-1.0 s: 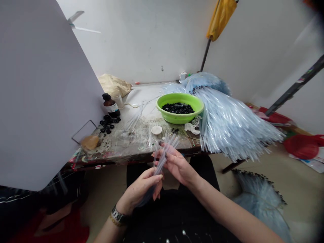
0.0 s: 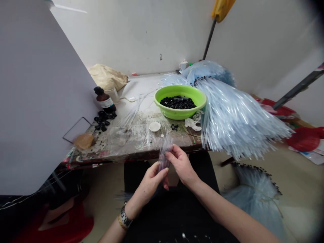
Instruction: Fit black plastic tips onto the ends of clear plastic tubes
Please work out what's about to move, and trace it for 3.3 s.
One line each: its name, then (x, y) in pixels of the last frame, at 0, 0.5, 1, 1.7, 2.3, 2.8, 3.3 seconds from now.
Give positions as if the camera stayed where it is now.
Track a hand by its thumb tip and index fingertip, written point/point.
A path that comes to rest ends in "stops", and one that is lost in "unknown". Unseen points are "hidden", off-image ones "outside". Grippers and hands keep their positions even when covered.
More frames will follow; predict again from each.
bundle of clear plastic tubes: (159, 180) (160, 174) (160, 172) (159, 172) (160, 171) (158, 173) (156, 174)
left hand: (168, 169)/(168, 170) (165, 163)/(166, 164) (163, 160)/(165, 162) (161, 158)/(162, 164) (161, 155)/(164, 159) (164, 158)/(166, 159) (163, 159)/(165, 161)
right hand: (164, 152)/(166, 153) (165, 148)/(165, 149) (164, 150)/(163, 150) (163, 151)/(161, 150) (161, 152)/(161, 153) (161, 152)/(159, 153) (163, 150)/(161, 151)

